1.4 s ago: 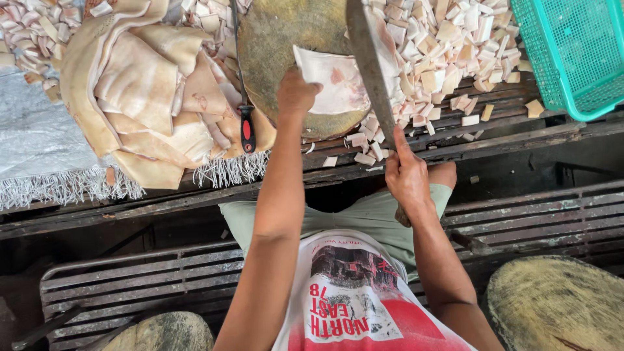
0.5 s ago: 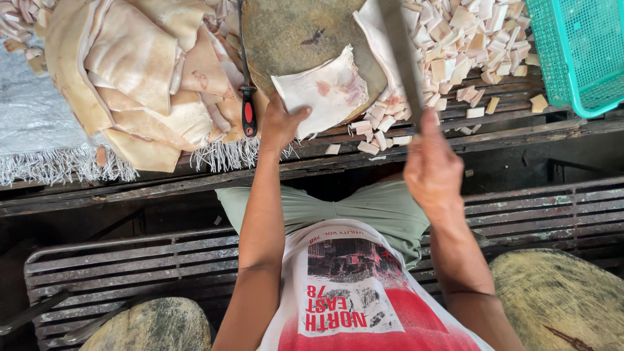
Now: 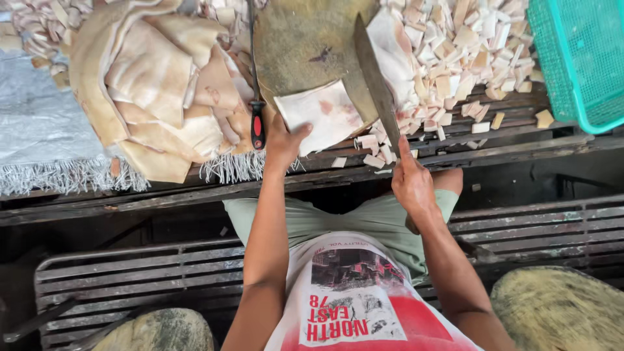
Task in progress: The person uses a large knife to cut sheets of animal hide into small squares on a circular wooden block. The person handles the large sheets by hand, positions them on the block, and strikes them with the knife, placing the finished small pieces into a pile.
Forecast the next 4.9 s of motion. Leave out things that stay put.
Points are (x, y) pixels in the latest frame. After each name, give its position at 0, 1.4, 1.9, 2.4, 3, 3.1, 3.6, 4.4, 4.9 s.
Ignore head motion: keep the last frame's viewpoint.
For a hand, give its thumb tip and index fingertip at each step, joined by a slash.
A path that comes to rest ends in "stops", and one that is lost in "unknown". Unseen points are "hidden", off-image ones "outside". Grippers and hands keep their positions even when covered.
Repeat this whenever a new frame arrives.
large knife with wooden handle: (380, 93) (369, 82) (435, 78) (356, 90) (345, 94) (352, 89) (434, 100) (433, 98) (432, 90)
pale hide sheet with pink stain: (320, 115) (331, 102) (335, 99) (336, 100) (347, 96) (348, 91) (376, 96) (378, 103) (303, 17)
left hand: (306, 120)/(293, 104) (325, 110)/(316, 108) (321, 114)/(313, 116) (327, 111)/(317, 111) (315, 117)/(302, 97) (313, 120)/(311, 94) (342, 102)/(389, 87) (357, 112)/(386, 74) (297, 31)/outside
right hand: (399, 160)/(403, 131) (390, 155)/(393, 127) (424, 154)/(446, 133) (384, 159)/(384, 129) (380, 171)/(376, 142) (384, 165)/(380, 135) (426, 151)/(445, 122) stops

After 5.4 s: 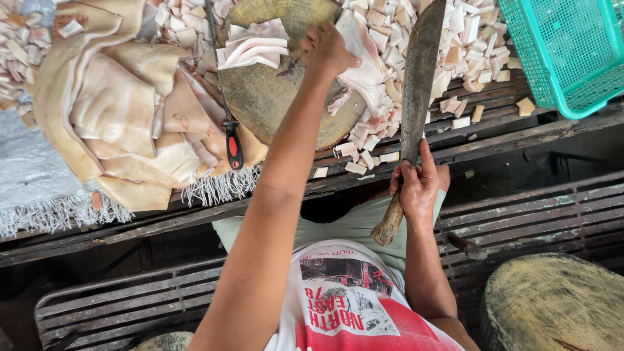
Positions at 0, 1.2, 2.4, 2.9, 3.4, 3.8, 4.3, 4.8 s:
large knife with wooden handle: (414, 107) (408, 109) (333, 117) (344, 111) (465, 115) (352, 126) (310, 126) (307, 120)
pale triangular hide sheet: (361, 60) (360, 61) (297, 134) (286, 135) (287, 137) (282, 144) (290, 138) (292, 137)
thin ragged hide strip: (339, 101) (278, 36) (273, 57) stops
left hand: (357, 64)/(326, 26) (298, 50)/(284, 24) (269, 139)/(272, 140) (265, 139)/(268, 138) (266, 141)/(267, 138) (271, 144)/(270, 137) (285, 144)/(280, 139) (284, 144)/(279, 139)
right hand: (405, 164)/(426, 138) (402, 169)/(418, 140) (374, 187)/(370, 159) (378, 191)/(374, 165) (418, 198)/(454, 188) (380, 192)/(379, 164) (355, 192)/(346, 165) (353, 193)/(348, 164)

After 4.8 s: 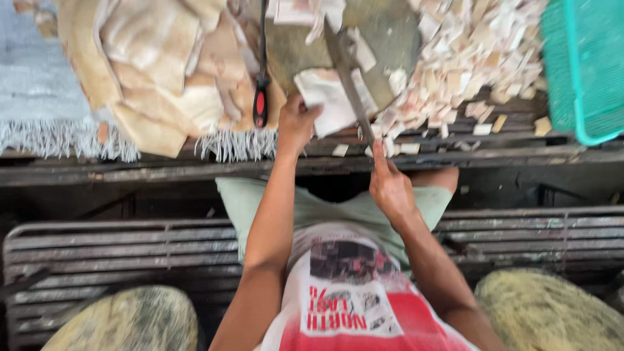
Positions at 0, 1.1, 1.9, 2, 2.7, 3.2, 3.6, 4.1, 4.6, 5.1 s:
large knife with wooden handle: (349, 86) (516, 84) (400, 96) (407, 95) (388, 101) (441, 118) (441, 120) (441, 115) (454, 119) (404, 85)
pale triangular hide sheet: (331, 99) (347, 92) (357, 94) (352, 91) (348, 91) (380, 95) (370, 112) (351, 4) (329, 0) (329, 0)
small crumpled hide scrap: (397, 81) (397, 81) (397, 81) (397, 81) (397, 81) (397, 81) (397, 81) (397, 81) (406, 86) (376, 94)
left hand: (320, 106)/(315, 101) (310, 99)/(297, 92) (336, 85)/(334, 70) (328, 80)/(328, 59) (327, 90)/(324, 58) (357, 85)/(399, 69) (360, 99)/(365, 96) (341, 20)/outside (397, 92)/(410, 88) (359, 114)/(357, 87)
right hand: (377, 168)/(381, 137) (431, 166)/(451, 149) (407, 156)/(416, 128) (412, 160)/(423, 130) (396, 173)/(408, 144) (430, 174)/(450, 150) (430, 168)/(450, 145) (430, 168)/(449, 144) (440, 172)/(461, 150) (416, 170)/(428, 142)

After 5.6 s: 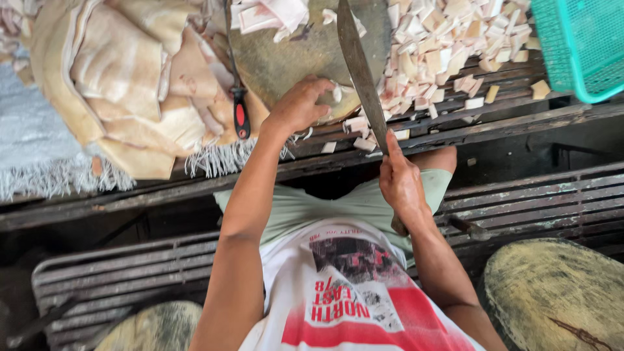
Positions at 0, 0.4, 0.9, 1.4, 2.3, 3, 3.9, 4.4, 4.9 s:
large knife with wooden handle: (364, 86) (398, 89) (383, 92) (392, 82) (362, 81) (363, 100) (416, 101) (414, 87) (375, 85)
thin ragged hide strip: (282, 34) (282, 34) (282, 34) (282, 34) (282, 34) (282, 34) (354, 78) (333, 101) (330, 98)
small crumpled hide scrap: (337, 93) (359, 74) (359, 74) (359, 74) (359, 74) hidden hidden hidden hidden
short hide offcut: (331, 18) (356, 31) (332, 39) (334, 93) (333, 93) (333, 93) hidden hidden hidden
left hand: (326, 116)/(329, 96) (337, 47)/(355, 17) (329, 44)/(326, 28) (331, 95)/(328, 84) (316, 116)/(316, 97) (287, 62)/(267, 44) (346, 87)/(346, 87) (308, 109)/(308, 101) (307, 113)/(305, 105)
right hand: (386, 162)/(392, 132) (406, 149)/(416, 118) (403, 169)/(410, 141) (404, 157)/(416, 127) (394, 161)/(390, 171) (390, 163)/(395, 137) (420, 155)/(430, 127) (422, 163)/(436, 136) (398, 156)/(402, 128)

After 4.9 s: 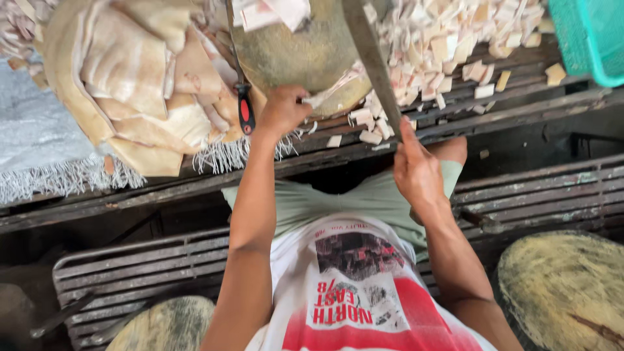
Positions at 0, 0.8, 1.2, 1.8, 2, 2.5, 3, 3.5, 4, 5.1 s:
large knife with wooden handle: (376, 73) (407, 80) (348, 87) (356, 84) (358, 75) (350, 104) (345, 113) (347, 93) (464, 33) (400, 97)
thin ragged hide strip: (331, 88) (331, 83) (320, 92) (308, 101) (304, 95) (316, 82) (317, 92) (315, 85) hidden hidden
rectangular hide strip: hidden hidden hidden hidden hidden hidden hidden hidden outside (337, 81)
left hand: (308, 104)/(307, 96) (306, 101)/(302, 95) (305, 102)/(301, 92) (306, 107)/(295, 96) (306, 108)/(286, 92) (312, 101)/(300, 75) (316, 94)/(311, 91) (277, 96)/(273, 95) (284, 23)/outside (312, 102)/(323, 100)
right hand: (401, 148)/(405, 119) (417, 155)/(431, 128) (391, 161)/(391, 130) (393, 165)/(396, 135) (383, 165)/(392, 140) (379, 158)/(380, 129) (395, 186)/(388, 156) (395, 168)/(399, 137) (468, 93)/(484, 67) (409, 156)/(421, 124)

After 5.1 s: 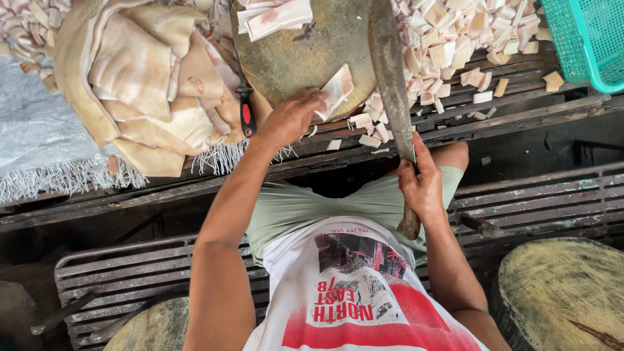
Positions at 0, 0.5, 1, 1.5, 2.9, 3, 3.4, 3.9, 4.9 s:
large knife with wooden handle: (395, 107) (352, 93) (372, 84) (358, 85) (326, 102) (317, 120) (417, 77) (429, 84) (360, 87)
rectangular hide strip: (333, 93) (326, 102) (322, 105) (317, 109) (308, 114) hidden hidden hidden hidden
rectangular hide strip: hidden hidden hidden hidden hidden hidden (259, 9) (259, 10) (345, 100)
left hand: (310, 113)/(321, 110) (291, 126)/(303, 115) (290, 124)/(300, 116) (291, 125)/(300, 116) (278, 107)/(279, 101) (259, 92)/(256, 85) (284, 48)/(276, 11) (263, 33)/(259, 21) (335, 119)/(332, 101)
right hand: (405, 164)/(416, 133) (388, 167)/(385, 135) (392, 157)/(399, 135) (385, 162)/(391, 139) (378, 182)/(372, 152) (375, 186)/(364, 159) (429, 142)/(437, 115) (427, 141)/(444, 111) (392, 165)/(390, 134)

